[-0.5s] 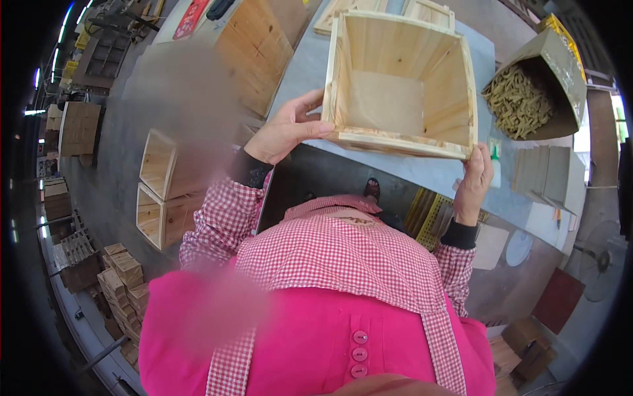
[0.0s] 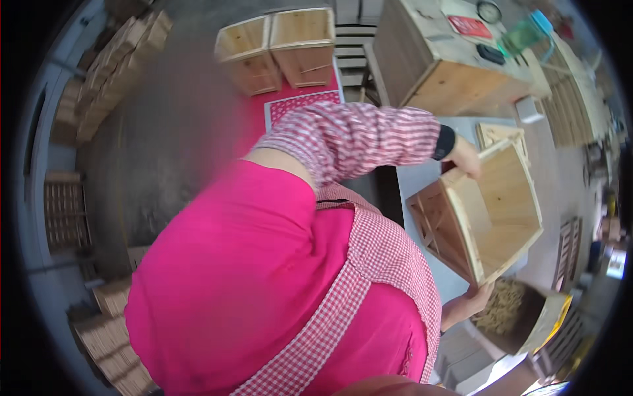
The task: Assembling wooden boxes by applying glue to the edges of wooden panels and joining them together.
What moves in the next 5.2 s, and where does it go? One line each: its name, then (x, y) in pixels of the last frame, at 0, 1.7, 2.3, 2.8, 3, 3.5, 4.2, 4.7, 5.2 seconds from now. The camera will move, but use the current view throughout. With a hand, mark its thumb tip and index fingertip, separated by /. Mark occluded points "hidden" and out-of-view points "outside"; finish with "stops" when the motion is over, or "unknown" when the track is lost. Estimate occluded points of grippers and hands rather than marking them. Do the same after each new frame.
open wooden box: (477, 213) hidden hidden hidden (273, 143) stops
pair of grooved wooden panels: (549, 221) (549, 221) (523, 233) (517, 233) (493, 232) (435, 266) (415, 252) (418, 249) (421, 220)
pink rag: hidden (428, 311) (428, 311) (428, 311) (428, 311) (428, 311) (428, 311) (430, 308) (461, 279)
left hand: (472, 181)/(464, 178) (465, 191)/(466, 183) (500, 189)/(493, 180) (500, 208)/(496, 204) (486, 198)/(487, 190) (402, 247)/(411, 245) (380, 206)/(385, 203) (385, 199)/(388, 195) (368, 185)/(376, 185)
right hand: (489, 286)/(491, 272) (290, 251)/(287, 252) (334, 228)/(333, 226) (370, 269)/(372, 266) (385, 275)/(387, 271) (452, 279)/(460, 278) (459, 234)/(466, 238) (428, 300)/(438, 304) (454, 270)/(465, 272)

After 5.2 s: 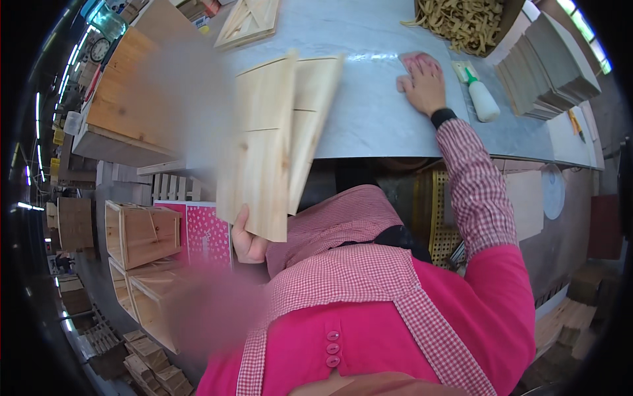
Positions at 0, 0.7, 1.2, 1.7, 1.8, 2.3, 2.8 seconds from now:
pair of grooved wooden panels: (272, 142) (244, 147) (321, 133) (312, 136) (310, 138) (313, 135) (314, 125)
pink rag: (416, 69) (352, 45) (435, 99) (445, 104) stops
white glue bottle with green nozzle: (482, 98) (482, 98) (482, 98) (473, 88) (480, 86) (485, 72) (373, 131)
left hand: (245, 207)/(256, 192) (229, 214)/(237, 202) (297, 193)/(297, 180) (305, 190)/(304, 176) (298, 190)/(300, 177) (294, 188)/(300, 179) (341, 186)/(333, 155)
right hand: (403, 81)/(407, 64) (346, 61)/(344, 48) (445, 106)/(448, 87) (471, 99)/(489, 98) (477, 92)/(493, 93) (491, 75)/(491, 78) (419, 137)/(389, 120)

